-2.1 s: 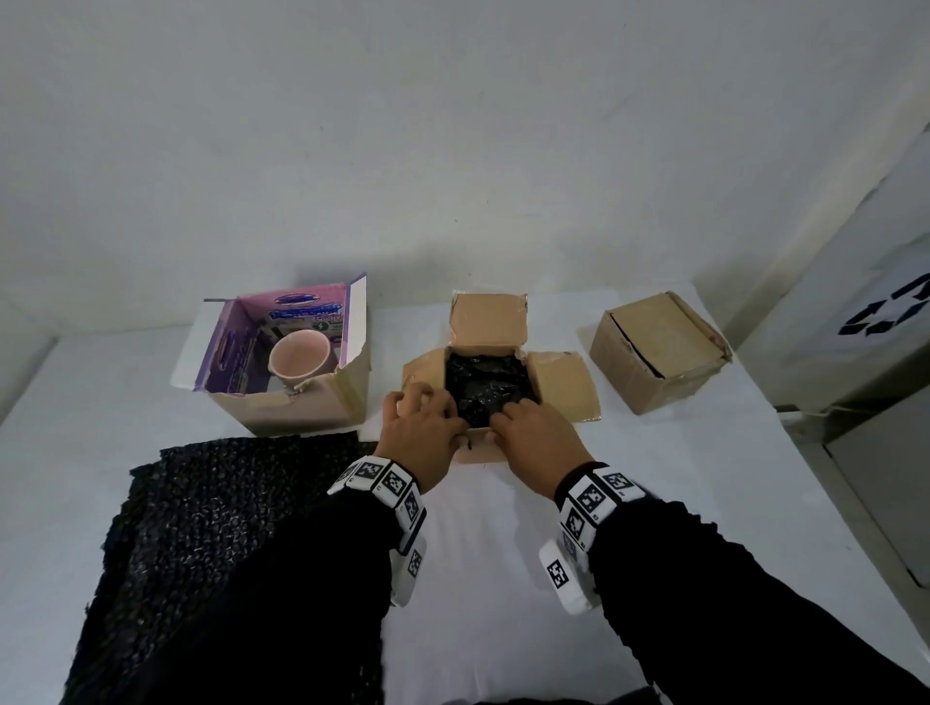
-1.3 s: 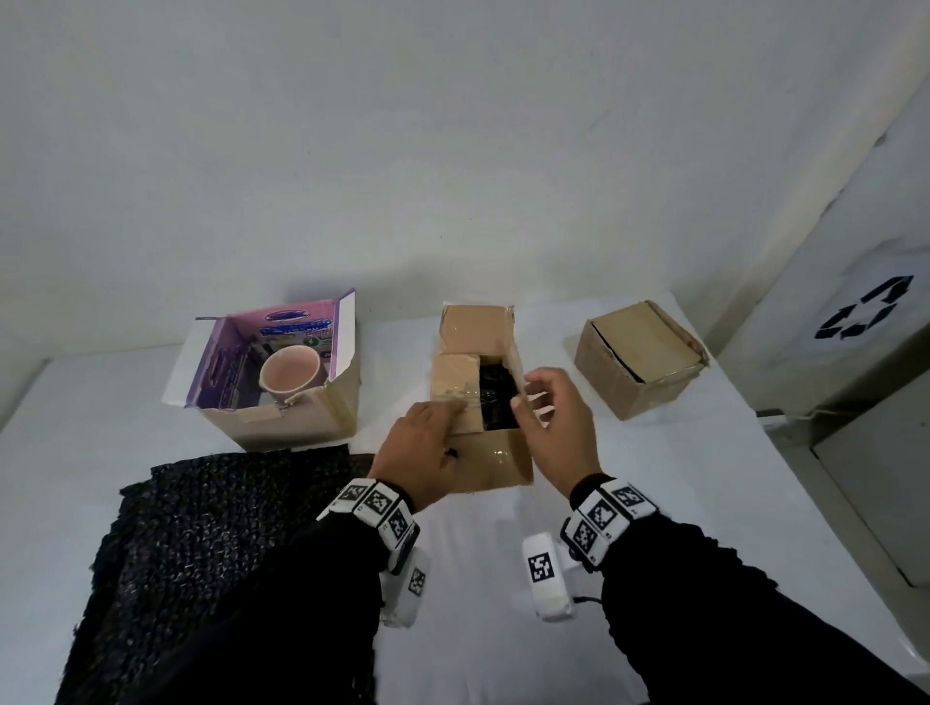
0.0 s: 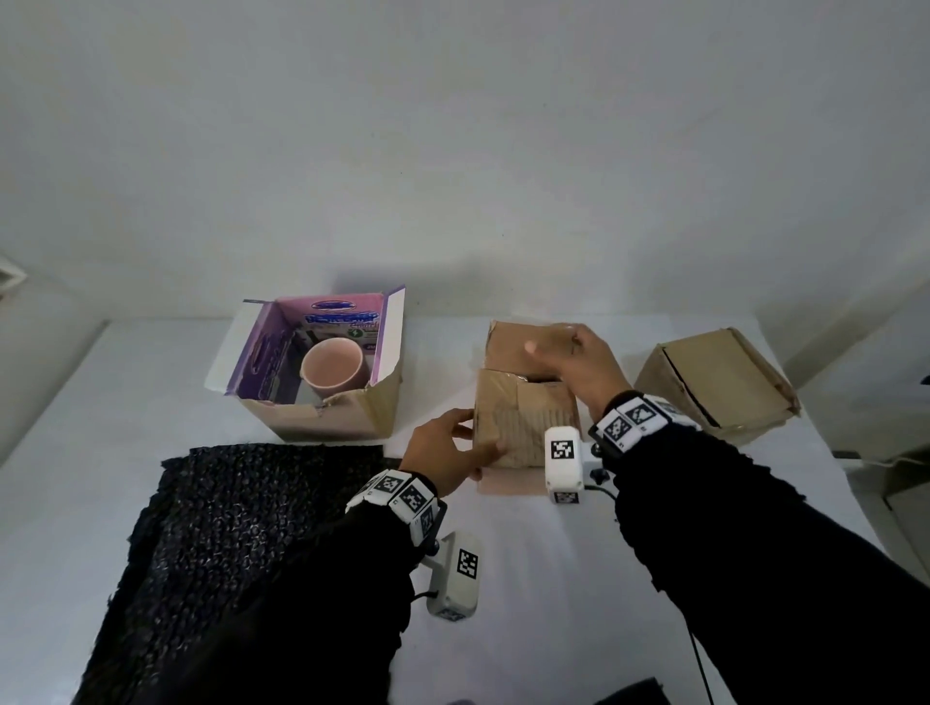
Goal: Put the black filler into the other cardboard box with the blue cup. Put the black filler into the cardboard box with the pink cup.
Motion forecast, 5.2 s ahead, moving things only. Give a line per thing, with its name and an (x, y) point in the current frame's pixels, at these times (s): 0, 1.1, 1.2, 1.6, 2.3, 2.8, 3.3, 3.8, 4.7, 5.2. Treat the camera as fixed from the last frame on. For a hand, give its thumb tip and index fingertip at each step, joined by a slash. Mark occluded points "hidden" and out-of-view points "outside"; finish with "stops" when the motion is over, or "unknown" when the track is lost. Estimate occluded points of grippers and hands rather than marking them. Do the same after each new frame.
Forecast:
small brown cardboard box: (523, 416) (527, 425) (525, 424) (528, 423) (545, 386) (555, 372) (566, 379) stops
black bubble wrap sheet: (250, 549) (250, 549) (250, 549) (250, 549) (250, 549) (250, 549) (250, 549) (250, 604) (229, 486) (241, 446)
left hand: (504, 445)/(479, 413) (484, 432)/(482, 426) (482, 430)/(482, 424) (485, 436)/(483, 410) (523, 414)/(516, 396) (491, 420)/(487, 413) (262, 586)/(260, 559) (235, 595)/(228, 586) (165, 492)/(156, 490) (177, 474)/(193, 459)
right hand: (527, 344)/(545, 335) (532, 485)/(533, 465) (528, 471)/(531, 450) (543, 480)/(514, 447) (563, 421)/(563, 411) (525, 413)/(536, 412) (298, 596)/(318, 550) (229, 594)/(280, 563) (273, 434)/(217, 396) (268, 438)/(272, 388)

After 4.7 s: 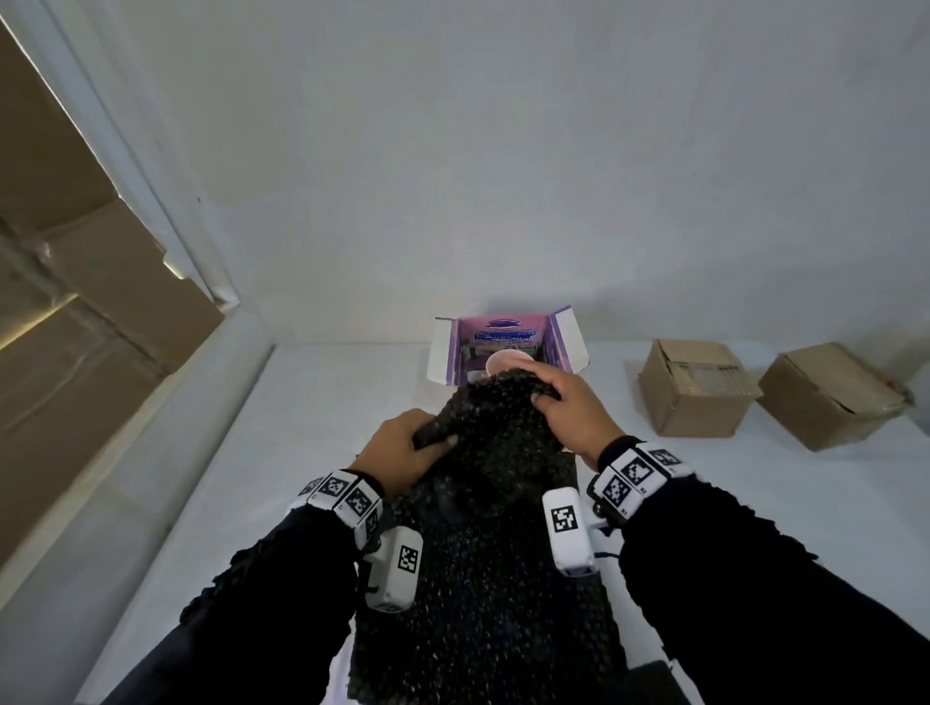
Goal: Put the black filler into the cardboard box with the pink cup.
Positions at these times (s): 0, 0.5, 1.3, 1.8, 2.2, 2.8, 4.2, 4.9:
black bubble wrap sheet: (491, 443) (497, 409) (490, 309) (487, 322) (491, 330) (483, 340) stops
black bubble wrap sheet: hidden hidden (502, 504) (502, 504) (502, 504) (502, 504) (486, 553) (508, 437)
left hand: (456, 442)/(439, 444) (475, 424)/(466, 420) (470, 350)/(479, 327) (465, 348)/(467, 328) (473, 351)/(473, 340) (473, 358)/(469, 365) (489, 553)/(445, 510) (481, 459)/(469, 438)
right hand: (535, 398)/(503, 365) (523, 405)/(516, 369) (527, 323)/(505, 310) (510, 340)/(503, 335) (504, 338)/(496, 320) (494, 346)/(496, 347) (502, 482)/(514, 473) (522, 414)/(518, 403)

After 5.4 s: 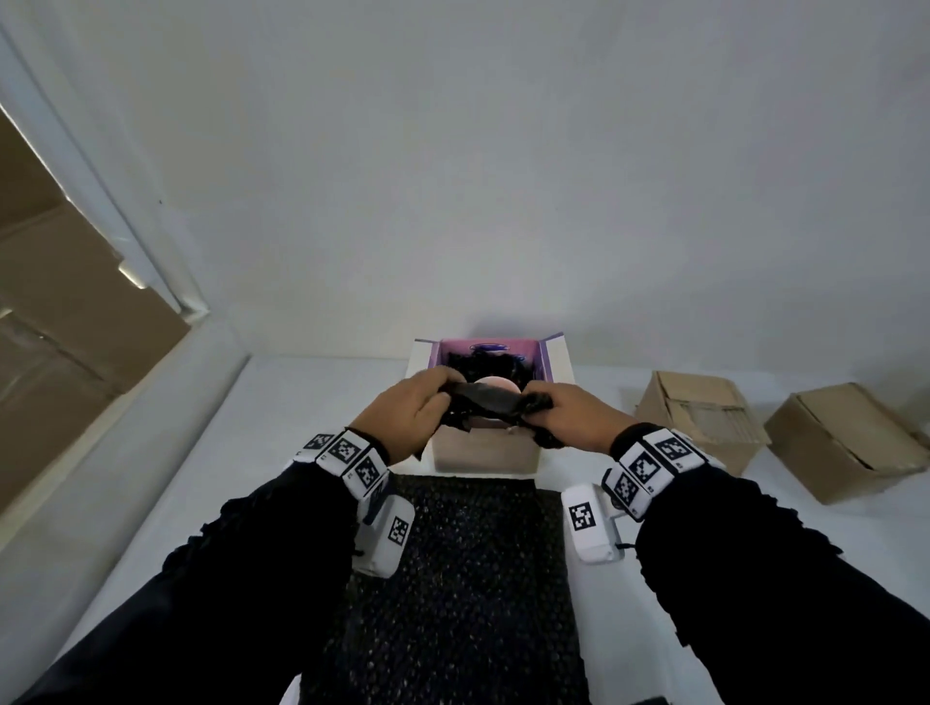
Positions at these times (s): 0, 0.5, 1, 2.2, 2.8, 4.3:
black bubble wrap sheet: (494, 406) (512, 342) (512, 360) (515, 366) (525, 383) (518, 382)
left hand: (450, 393)/(462, 385) (476, 338)/(495, 326) (489, 364)/(495, 351) (473, 375)/(478, 384) (521, 417)/(521, 403) (470, 518)/(473, 485)
right hand: (521, 415)/(521, 412) (532, 366)/(542, 352) (508, 406)/(528, 399) (537, 396)/(535, 405) (525, 364)/(497, 365) (511, 480)/(507, 469)

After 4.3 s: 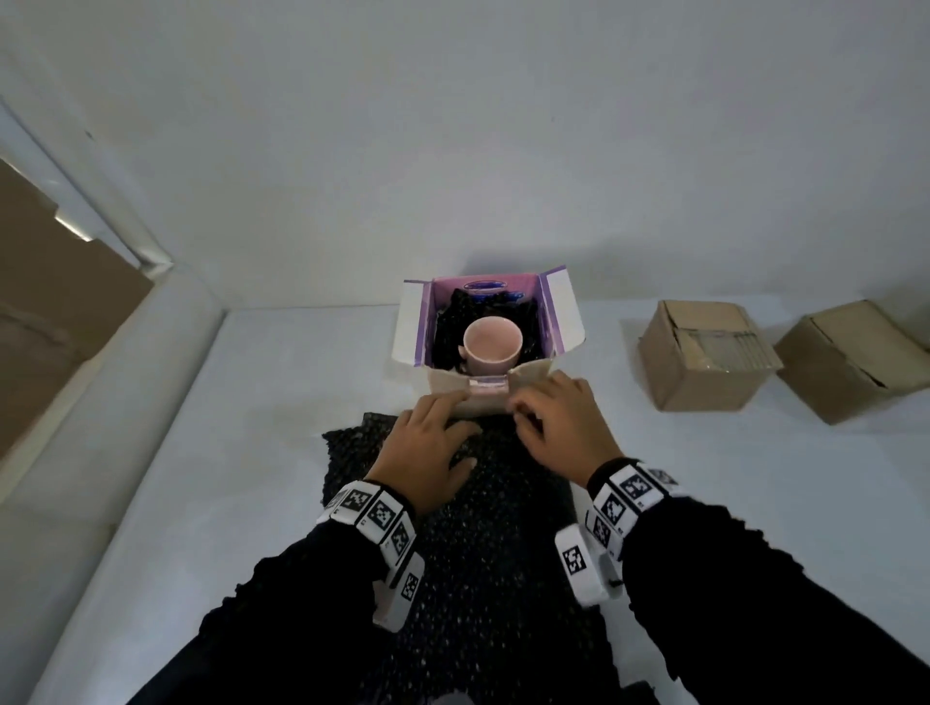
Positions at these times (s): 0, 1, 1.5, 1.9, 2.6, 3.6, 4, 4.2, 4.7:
black bubble wrap sheet: (487, 545) (482, 466) (502, 406) (488, 406) (495, 351) (447, 341) (466, 353) (465, 356) (481, 365)
left hand: (476, 463)/(476, 430) (468, 441)/(454, 425) (428, 454)/(432, 439) (418, 400)/(416, 367) (433, 369)/(426, 379) (471, 360)/(485, 340) (467, 349)/(406, 314) (457, 347)/(394, 316) (451, 374)/(452, 376)
right hand: (516, 423)/(511, 412) (490, 431)/(501, 401) (569, 350)/(544, 329) (524, 394)/(535, 360) (556, 335)/(564, 314) (497, 351)/(514, 352) (497, 360)/(488, 337) (495, 358)/(485, 345) (500, 354)/(486, 354)

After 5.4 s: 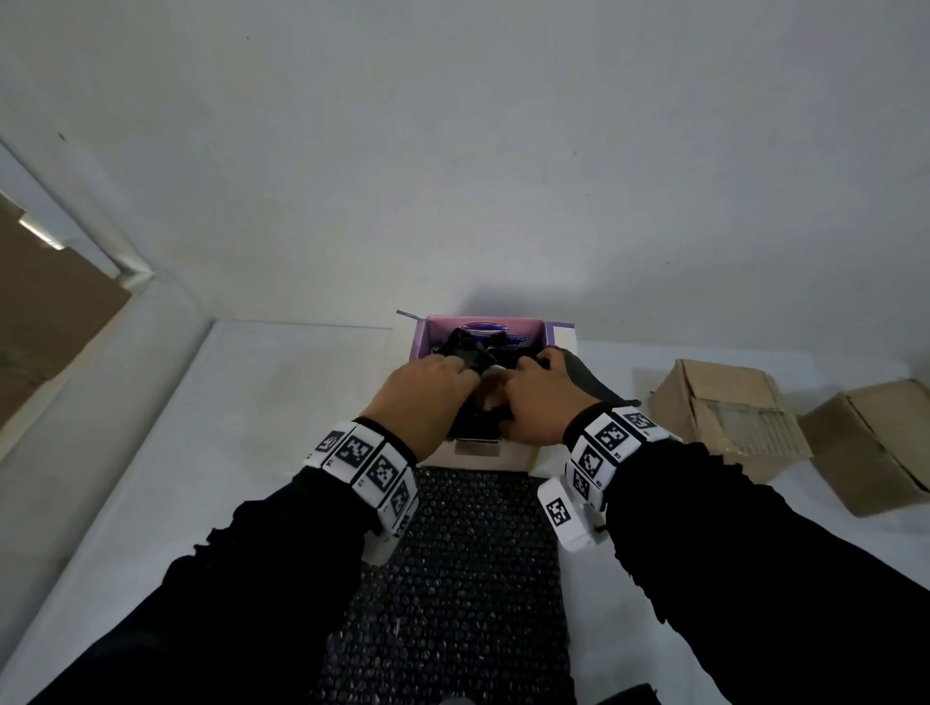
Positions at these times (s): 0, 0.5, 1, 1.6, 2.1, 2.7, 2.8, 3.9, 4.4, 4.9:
black bubble wrap sheet: (477, 419) (495, 417) (489, 422) (498, 423) (498, 422) (496, 422) (499, 420) (458, 434) stops
left hand: (456, 396)/(471, 385) (474, 435)/(471, 403) (475, 437)/(478, 425) (488, 447)/(475, 408) (482, 452)/(460, 398) (483, 452)/(465, 411) (485, 453)/(470, 406) (485, 454)/(458, 427) (480, 461)/(464, 441) (465, 599)/(454, 560)
right hand: (494, 420)/(482, 412) (525, 394)/(516, 377) (513, 414)/(512, 420) (526, 409)/(525, 406) (536, 397)/(531, 352) (539, 373)/(528, 334) (538, 367)/(519, 346) (491, 393)/(516, 393) (492, 395)/(502, 376) (525, 558)/(529, 542)

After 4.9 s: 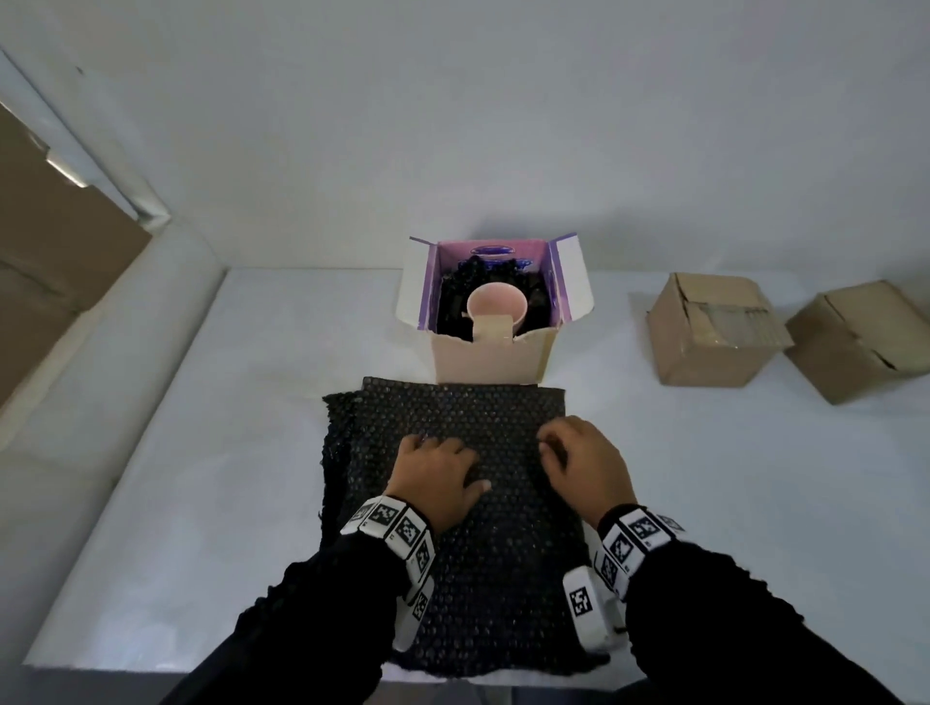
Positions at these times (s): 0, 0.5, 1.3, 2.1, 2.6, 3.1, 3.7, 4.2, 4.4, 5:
black bubble wrap sheet: (487, 520) (475, 499) (480, 410) (484, 336) (467, 272) (450, 308) (447, 312) (448, 325) (461, 318) (450, 330)
left hand: (489, 481)/(475, 456) (475, 507)/(452, 439) (456, 449)/(431, 375) (435, 349)/(433, 325) (441, 270)/(425, 243) (439, 285)/(429, 292) (441, 323)/(442, 302) (443, 310)/(435, 274) (456, 308)/(452, 280) (425, 304)/(440, 277)
right hand: (540, 446)/(542, 434) (531, 457)/(525, 452) (485, 389)/(475, 364) (536, 347)/(538, 330) (499, 219)/(490, 208) (479, 308)/(462, 269) (471, 281)/(458, 266) (478, 296)/(473, 282) (482, 274)/(480, 277) (449, 309)/(460, 295)

